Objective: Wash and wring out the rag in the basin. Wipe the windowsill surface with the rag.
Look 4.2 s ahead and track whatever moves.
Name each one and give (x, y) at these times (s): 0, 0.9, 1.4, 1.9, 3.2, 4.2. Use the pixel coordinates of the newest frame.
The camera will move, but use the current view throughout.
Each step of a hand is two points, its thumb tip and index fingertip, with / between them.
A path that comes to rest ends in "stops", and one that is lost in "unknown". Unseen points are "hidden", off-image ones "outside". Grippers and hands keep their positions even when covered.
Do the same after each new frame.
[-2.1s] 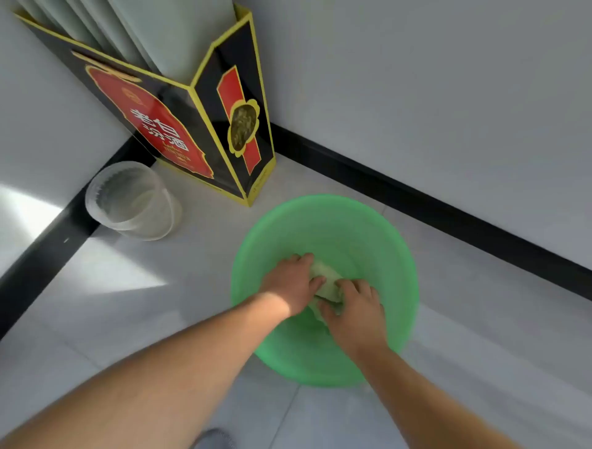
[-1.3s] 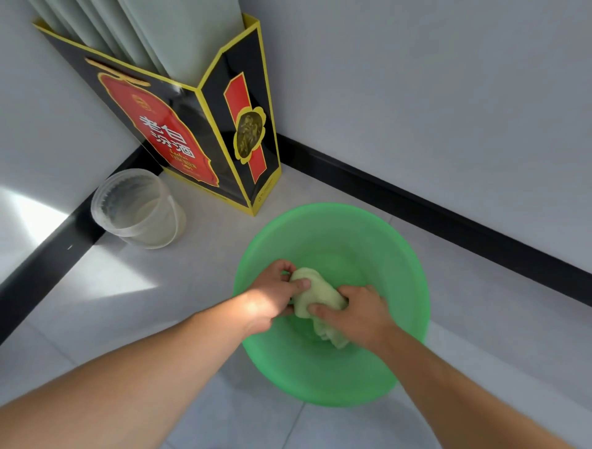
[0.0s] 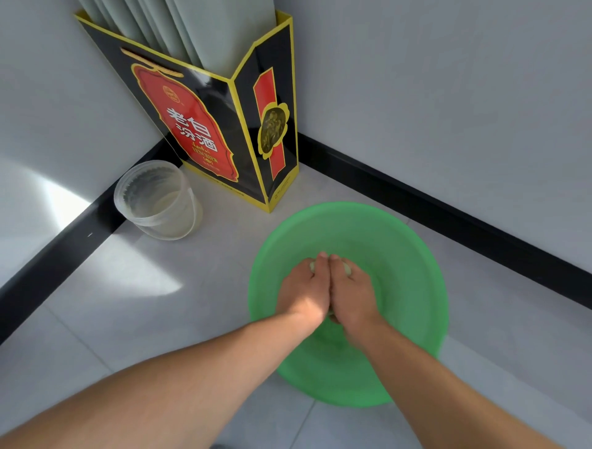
light green rag: (329, 280) (338, 262) (338, 276) (333, 274) hidden hidden
left hand: (321, 250)/(324, 268) (334, 239)/(334, 254) (325, 254)/(329, 284) (327, 257)/(323, 277) unknown
right hand: (330, 257)/(319, 276) (342, 239)/(326, 254) (336, 269)/(342, 281) (336, 265)/(331, 281) unknown

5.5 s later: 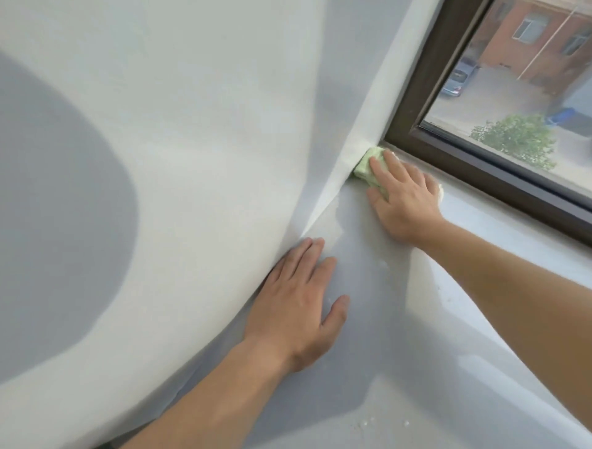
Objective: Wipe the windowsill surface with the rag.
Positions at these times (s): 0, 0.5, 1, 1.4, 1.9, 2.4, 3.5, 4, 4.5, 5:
light green rag: (374, 168) (356, 207) (406, 187) (380, 227) (323, 248) (345, 280) outside (349, 393) (417, 218) (480, 230)
left hand: (344, 292)/(333, 251) (344, 293)/(333, 253) (343, 293)/(334, 255) (322, 313)/(310, 282) (251, 427)/(246, 370) outside/(223, 400) outside outside/(297, 409) (396, 369)/(377, 305) (399, 379)/(386, 318)
right hand: (373, 188)/(372, 161) (370, 225)/(354, 197) (412, 202)/(406, 177) (392, 247)/(382, 216) (332, 268)/(325, 235) (349, 306)/(348, 263) outside (371, 436)/(345, 378) (421, 235)/(411, 205) (493, 249)/(488, 219)

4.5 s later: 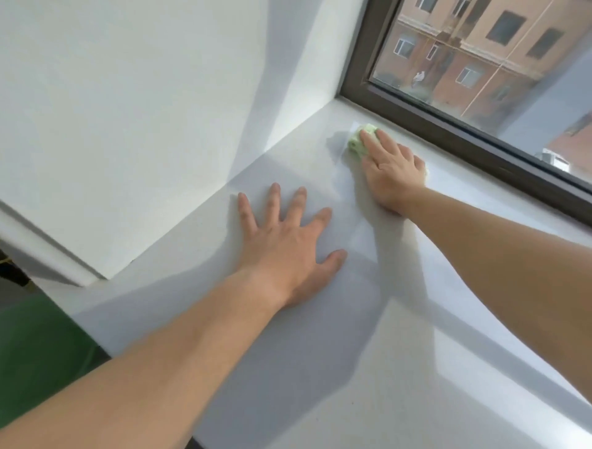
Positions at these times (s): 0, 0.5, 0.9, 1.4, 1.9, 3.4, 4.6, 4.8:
light green rag: (364, 142) (416, 158) (409, 183) (422, 197) (385, 214) outside (489, 256) (484, 238)
left hand: (343, 246)/(329, 203) (345, 250)/(336, 213) (351, 257)/(340, 211) (346, 286)/(336, 240) (301, 321)/(296, 265) (371, 383)/(357, 336) (483, 361)/(447, 310) (492, 327)/(455, 280)
right hand: (367, 155)/(360, 134) (426, 171)/(422, 150) (423, 200)/(416, 173) (427, 214)/(423, 187) (385, 239)/(385, 204) outside (496, 282)/(479, 244) (500, 253)/(479, 226)

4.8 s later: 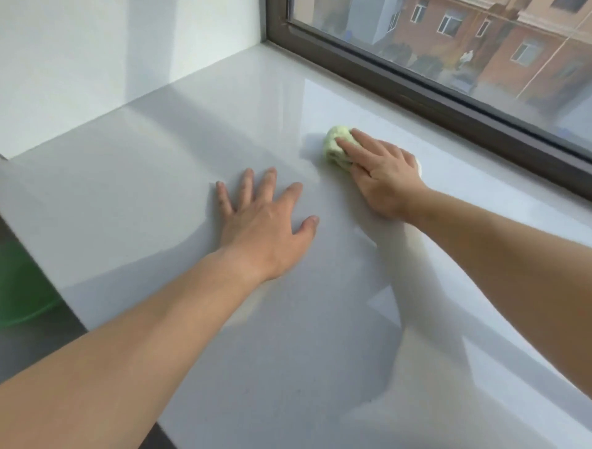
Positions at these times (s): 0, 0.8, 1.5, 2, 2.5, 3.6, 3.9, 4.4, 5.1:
light green rag: (340, 146) (395, 111) (425, 135) (409, 162) (304, 241) (258, 363) (371, 303) (469, 202) (486, 159)
left hand: (315, 214)/(299, 179) (324, 213)/(304, 174) (325, 214)/(304, 175) (321, 212)/(303, 177) (242, 270)/(251, 233) (223, 301)/(241, 265) (296, 305)/(302, 267) (373, 265)/(370, 231) (456, 274)/(439, 229)
right hand: (353, 160)/(338, 136) (397, 126)/(394, 105) (428, 154)/(422, 130) (404, 185)/(404, 157) (311, 282)/(306, 236) (267, 424)/(255, 355) (379, 347)/(373, 292) (468, 224)/(467, 194) (494, 178)/(485, 150)

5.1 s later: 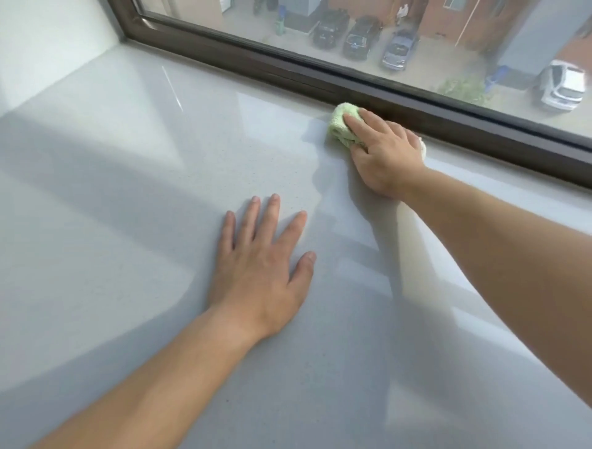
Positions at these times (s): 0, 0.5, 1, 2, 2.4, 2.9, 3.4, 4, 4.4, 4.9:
light green rag: (348, 124) (378, 163) (398, 164) (251, 369) outside outside outside (459, 322) (443, 256) (418, 207)
left hand: (309, 250)/(300, 207) (310, 250)/(300, 206) (306, 249)/(296, 206) (215, 312)/(244, 265) (212, 316)/(249, 290) (226, 414)/(252, 353) (238, 442)/(254, 352) (328, 379)/(325, 323) (362, 309)/(350, 263) (392, 264)/(372, 226)
right hand: (357, 142)/(347, 114) (390, 181)/(381, 151) (401, 185)/(399, 155) (249, 434)/(246, 363) outside outside outside/(360, 442) (454, 365)/(457, 306) (442, 287)/(435, 242) (427, 235)/(413, 197)

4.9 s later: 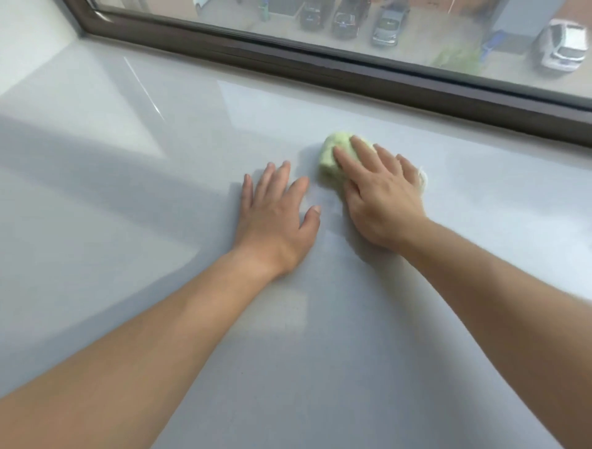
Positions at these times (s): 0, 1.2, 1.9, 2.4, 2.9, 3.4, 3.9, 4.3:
light green rag: (339, 156) (384, 169) (418, 206) (378, 344) outside outside (486, 363) (475, 269)
left hand: (314, 206)/(303, 177) (320, 205)/(312, 175) (328, 274)/(321, 227) (327, 292)/(327, 255) (307, 389)/(321, 319) (311, 383)/(320, 320) (391, 371)/(382, 302) (407, 310)/(389, 258)
right hand: (348, 179)/(336, 148) (395, 192)/(384, 161) (418, 243)/(420, 196) (379, 400)/(372, 340) outside outside (492, 410)/(481, 346) (491, 304)/(472, 257)

